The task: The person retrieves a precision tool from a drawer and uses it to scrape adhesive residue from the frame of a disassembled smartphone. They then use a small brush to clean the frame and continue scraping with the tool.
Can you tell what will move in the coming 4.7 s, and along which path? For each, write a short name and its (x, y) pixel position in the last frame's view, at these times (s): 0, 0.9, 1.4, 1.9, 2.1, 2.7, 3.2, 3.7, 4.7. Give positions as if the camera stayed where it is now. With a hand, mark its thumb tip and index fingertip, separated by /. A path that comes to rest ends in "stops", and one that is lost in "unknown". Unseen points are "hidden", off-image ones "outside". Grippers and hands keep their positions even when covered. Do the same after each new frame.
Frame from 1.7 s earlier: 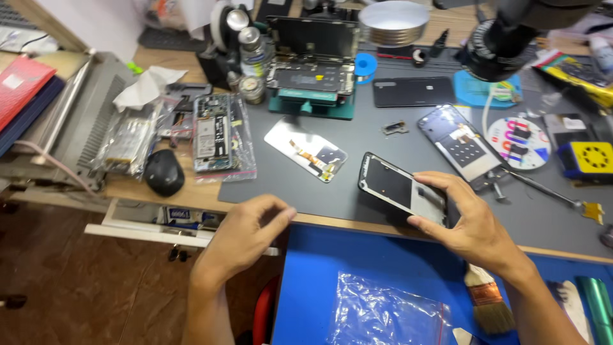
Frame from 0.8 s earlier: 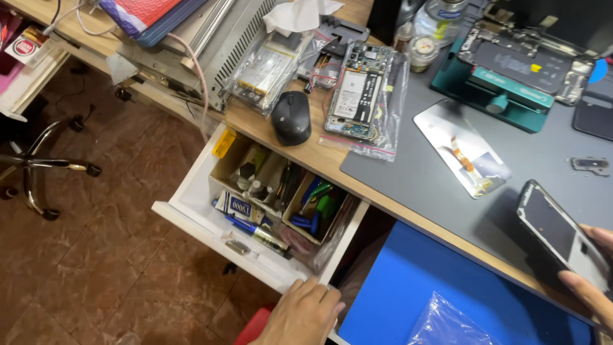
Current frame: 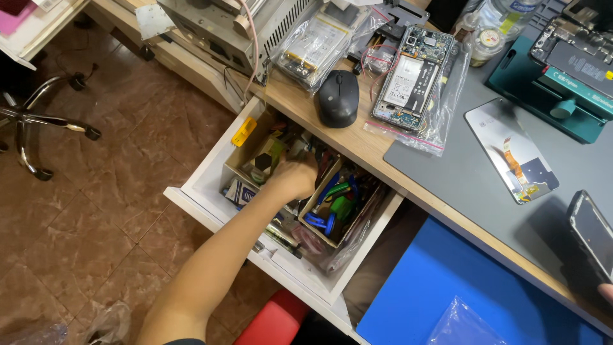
smartphone frame with black and silver plate: hidden (594, 240) (463, 221) (566, 246) (595, 271) outside outside outside outside
silver precision scraping tool: hidden hidden hidden (304, 162) (362, 189) (538, 265) (588, 285) outside outside
left hand: (311, 182)/(308, 164) (309, 184)/(327, 185) (314, 193)/(323, 186) (306, 158)/(309, 154) (352, 169)/(351, 163) (552, 247)/(560, 226) outside outside outside

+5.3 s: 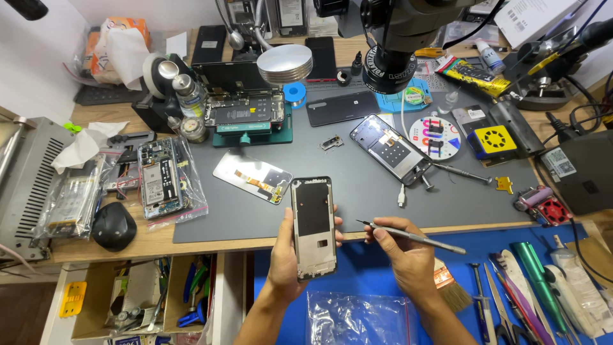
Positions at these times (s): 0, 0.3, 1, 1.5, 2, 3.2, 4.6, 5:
smartphone frame with black and silver plate: (314, 226) (318, 228) (321, 228) (331, 207) (326, 207) (321, 206) (319, 204) (315, 203)
silver precision scraping tool: (417, 238) (411, 220) (390, 204) (397, 208) (385, 232) (393, 198) (386, 266) (385, 277)
left hand: (287, 209)/(336, 208) (291, 210)/(341, 214) (295, 211)/(342, 215) (314, 193)/(348, 195) (311, 192)/(345, 188) (301, 195)/(337, 192) (295, 189)/(335, 189) (292, 190)/(329, 184)
right hand: (376, 233)/(375, 222) (365, 210)/(361, 197) (350, 195)/(349, 185) (356, 176)/(357, 174) (348, 205)/(350, 203) (347, 175)/(349, 167) (344, 238)/(343, 232) (344, 252)/(341, 247)

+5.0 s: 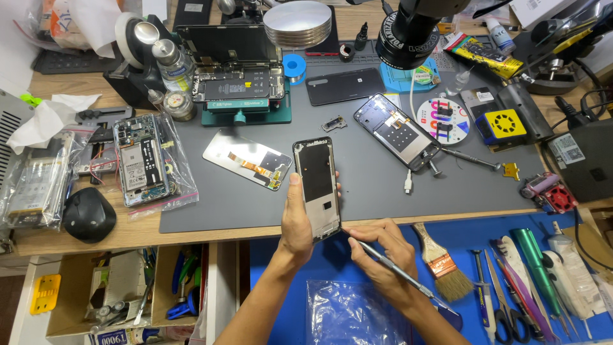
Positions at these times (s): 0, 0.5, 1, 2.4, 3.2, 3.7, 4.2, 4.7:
silver precision scraping tool: (395, 269) (423, 197) (409, 158) (405, 152) (405, 152) (407, 154) (418, 150) (411, 151)
left hand: (293, 176)/(332, 169) (298, 178)/(338, 177) (298, 174)/(345, 180) (299, 173)/(346, 182) stops
right hand: (350, 243)/(347, 237) (362, 173)/(364, 162) (345, 144)/(348, 138) (353, 144)/(356, 141) (361, 147)/(359, 146) (361, 147)/(359, 146) (370, 144)/(367, 138) (358, 153)/(355, 144)

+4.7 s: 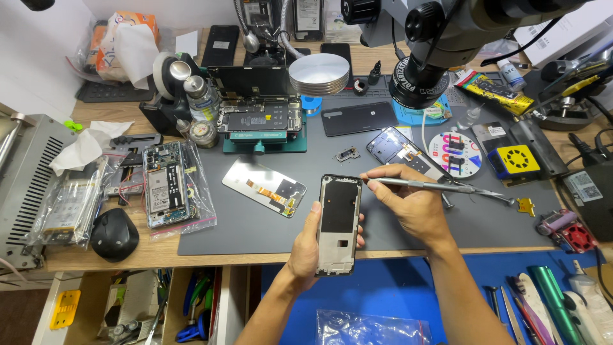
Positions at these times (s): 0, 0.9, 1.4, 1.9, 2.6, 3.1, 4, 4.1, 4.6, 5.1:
silver precision scraping tool: (423, 185) (418, 202) (424, 213) (419, 210) (416, 223) (406, 274) (433, 208) (429, 199) (417, 192) (416, 199)
right hand: (371, 184)/(369, 176) (371, 187)/(372, 183) (372, 189)/(376, 185) (373, 189)/(375, 185) (369, 197)/(373, 194) (364, 247)/(368, 244) (377, 194)/(379, 180) (371, 185)/(373, 174) (366, 187)/(361, 180) (368, 188)/(366, 184)

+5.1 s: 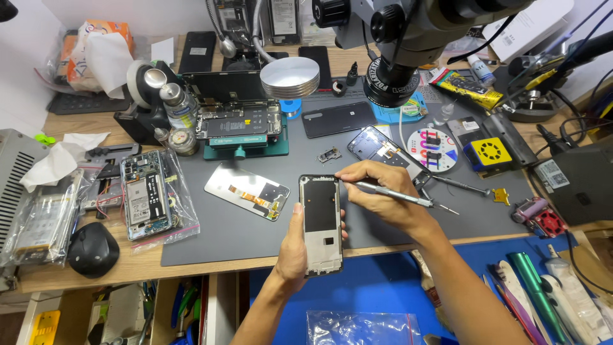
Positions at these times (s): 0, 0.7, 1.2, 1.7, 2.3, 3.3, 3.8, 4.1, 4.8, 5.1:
smartphone frame with black and silver plate: (321, 224) (321, 224) (320, 222) (319, 222) (319, 224) (321, 225) (315, 218) (311, 217) (307, 217) (304, 216)
silver precision scraping tool: (395, 195) (394, 233) (398, 274) (423, 263) (391, 192) (398, 208) (392, 269) (397, 294) (379, 288) (370, 315)
left hand: (296, 204)/(339, 206) (298, 205)/(341, 206) (294, 207)/(337, 205) (294, 207)/(336, 204) (294, 204)/(338, 206) (294, 206)/(342, 214) (292, 209)/(336, 205) (284, 207)/(328, 201) (281, 206)/(327, 200) (279, 206)/(320, 196)
right hand: (348, 187)/(346, 183) (346, 212)/(344, 208) (347, 246)/(348, 243) (361, 237)/(358, 228) (339, 186)/(335, 178) (346, 192)/(345, 189) (343, 242)/(345, 240) (346, 264)/(348, 264) (378, 286)/(382, 296) (391, 313)/(398, 299)

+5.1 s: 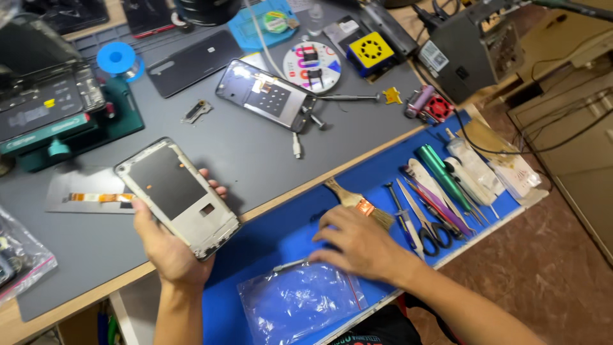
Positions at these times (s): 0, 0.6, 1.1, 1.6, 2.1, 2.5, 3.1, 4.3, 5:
smartphone frame with black and silver plate: (178, 197) (190, 203) (234, 222) (223, 215) (210, 213) (206, 213) (203, 206) (205, 208) (200, 211)
silver precision scraping tool: (305, 261) (316, 286) stops
purple toothbrush: (436, 201) (438, 193) (293, 161) (285, 184) (286, 219) (277, 218) (260, 172) (243, 186) (245, 177)
left hand: (135, 199)/(191, 167) (147, 205)/(200, 172) (195, 204)/(257, 194) (191, 199)/(246, 192) (172, 202)/(233, 189) (165, 202)/(230, 186) (160, 199)/(223, 181) (170, 210)/(217, 185) (165, 207)/(217, 185)
right hand: (314, 255)/(320, 238) (431, 186)/(426, 182) (299, 174)/(288, 162) (287, 198)/(285, 196) (285, 219)/(282, 217) (278, 225)/(274, 226) (272, 171)/(257, 162) (248, 178)/(242, 177) (251, 179)/(246, 177)

